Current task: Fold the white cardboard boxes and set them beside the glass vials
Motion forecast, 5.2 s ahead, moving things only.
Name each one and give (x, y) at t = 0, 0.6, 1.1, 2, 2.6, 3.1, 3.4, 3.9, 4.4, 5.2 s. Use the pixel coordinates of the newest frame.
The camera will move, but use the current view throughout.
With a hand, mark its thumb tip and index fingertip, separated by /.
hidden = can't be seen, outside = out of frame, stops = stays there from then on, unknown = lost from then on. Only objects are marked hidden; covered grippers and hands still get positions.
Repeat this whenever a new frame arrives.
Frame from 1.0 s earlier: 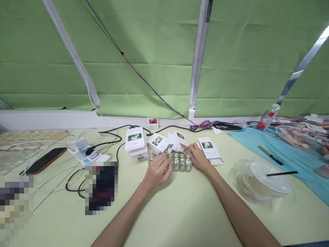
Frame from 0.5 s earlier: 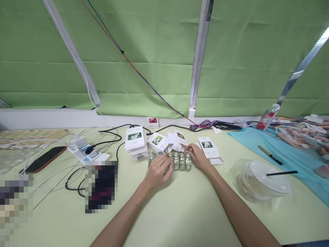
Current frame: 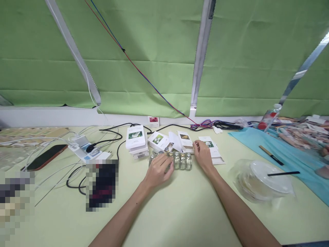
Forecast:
white cardboard box with green flower picture: (210, 146) (210, 146) (210, 146) (210, 146) (206, 145) (205, 146) (205, 144) (200, 136) (180, 126) (178, 131)
left hand: (171, 162)/(175, 162) (171, 162)/(175, 161) (171, 163)/(175, 162) (173, 165)/(177, 165) (175, 168)/(179, 169) (187, 164)/(188, 166) (192, 143)/(192, 146) (185, 139)/(184, 142) (177, 126)/(172, 124) (171, 122)/(167, 123)
right hand: (194, 144)/(193, 144) (194, 149)/(194, 151) (193, 152)/(193, 152) (193, 151)/(192, 151) (203, 144)/(211, 140) (199, 148)/(210, 142) (201, 147)/(211, 142) (195, 141)/(206, 132) (175, 132)/(184, 118) (183, 129)/(183, 125)

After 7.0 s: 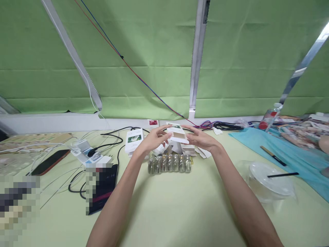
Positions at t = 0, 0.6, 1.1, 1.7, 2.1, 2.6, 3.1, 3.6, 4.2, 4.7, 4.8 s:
white cardboard box with green flower picture: (176, 132) (177, 132) (176, 131) (175, 129) (176, 128) (176, 126) (175, 124) stops
left hand: (173, 134)/(173, 127) (175, 136)/(174, 127) (174, 134)/(174, 127) (174, 134)/(176, 127) (177, 140)/(174, 125) (176, 137)/(174, 125) stops

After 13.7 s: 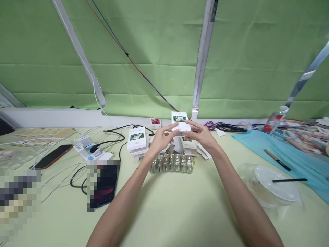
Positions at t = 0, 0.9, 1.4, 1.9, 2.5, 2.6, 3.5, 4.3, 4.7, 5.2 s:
white cardboard box with green flower picture: (180, 123) (181, 124) (180, 124) (182, 121) (171, 131) (171, 131) (168, 136) (171, 140) (171, 141) (175, 140)
plain white folded cardboard insert: (205, 153) (205, 153) (205, 153) (205, 153) (205, 153) (205, 153) (206, 151) (206, 149) (206, 145) (199, 134)
left hand: (181, 130)/(179, 124) (182, 133)/(181, 128) (181, 130)/(181, 129) (175, 128)/(170, 119) (177, 130)/(160, 115) (176, 130)/(161, 115) (169, 143)/(169, 130) (171, 150)/(172, 135) (175, 151)/(176, 133) (182, 148)/(180, 129)
right hand: (185, 132)/(184, 122) (187, 134)/(185, 124) (186, 134)/(184, 124) (187, 129)/(187, 119) (176, 145)/(176, 119) (176, 144)/(176, 120) (200, 151)/(203, 141) (200, 149)/(207, 142) (201, 145)/(209, 136) (193, 133)/(200, 127)

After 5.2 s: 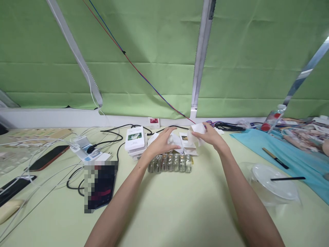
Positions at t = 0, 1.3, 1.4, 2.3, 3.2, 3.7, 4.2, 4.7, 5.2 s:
plain white folded cardboard insert: (197, 133) (184, 138) (183, 138) (180, 138) (179, 137) (179, 137) (178, 136) (179, 136) (182, 133)
left hand: (180, 147)/(178, 129) (181, 152)/(183, 124) (180, 152)/(183, 125) (175, 154)/(181, 125) (176, 153)/(180, 124) (177, 153)/(181, 122) (178, 153)/(181, 124) (179, 153)/(181, 124) (181, 146)/(173, 134)
right hand: (192, 133)/(198, 126) (183, 132)/(182, 128) (184, 132)/(181, 128) (182, 130)/(180, 129) (180, 129)/(178, 129) (179, 129)/(177, 130) (179, 129)/(176, 130) (179, 129)/(175, 131) (184, 123)/(176, 131)

